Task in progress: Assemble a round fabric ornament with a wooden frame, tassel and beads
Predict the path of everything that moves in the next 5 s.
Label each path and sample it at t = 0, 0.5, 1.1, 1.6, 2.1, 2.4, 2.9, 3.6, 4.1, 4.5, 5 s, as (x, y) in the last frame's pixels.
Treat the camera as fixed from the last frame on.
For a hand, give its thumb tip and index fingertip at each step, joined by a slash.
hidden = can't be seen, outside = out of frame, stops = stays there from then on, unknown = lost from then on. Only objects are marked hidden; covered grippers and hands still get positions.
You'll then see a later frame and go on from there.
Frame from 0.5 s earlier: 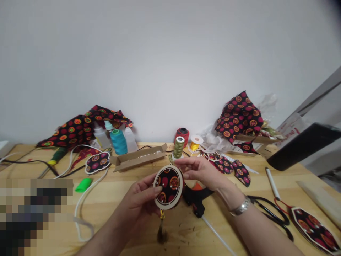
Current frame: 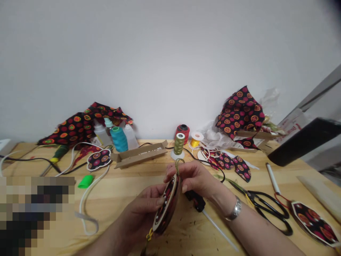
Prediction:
round fabric ornament with wooden frame and tassel: (167, 203) (164, 202) (170, 191) (174, 182) (175, 184) (176, 186) (174, 193) (175, 196) (173, 198) (178, 186) (179, 185)
left hand: (168, 203)/(176, 198) (169, 204)/(181, 195) (171, 190)/(176, 181) (173, 183)/(172, 174) (174, 186)/(173, 175) (170, 179)/(175, 177) (170, 182)/(174, 178) (167, 182)/(173, 181) (167, 181)/(171, 190) (165, 173)/(173, 185) (174, 186)/(178, 187)
right hand: (182, 193)/(169, 177) (176, 183)/(174, 179) (177, 180)/(168, 169) (179, 165)/(175, 170) (179, 170)/(177, 174) (180, 170)/(179, 176) (177, 177)/(178, 183) (177, 179)/(181, 185) (174, 180)/(180, 187) (181, 170)/(185, 178) (182, 169)/(186, 177)

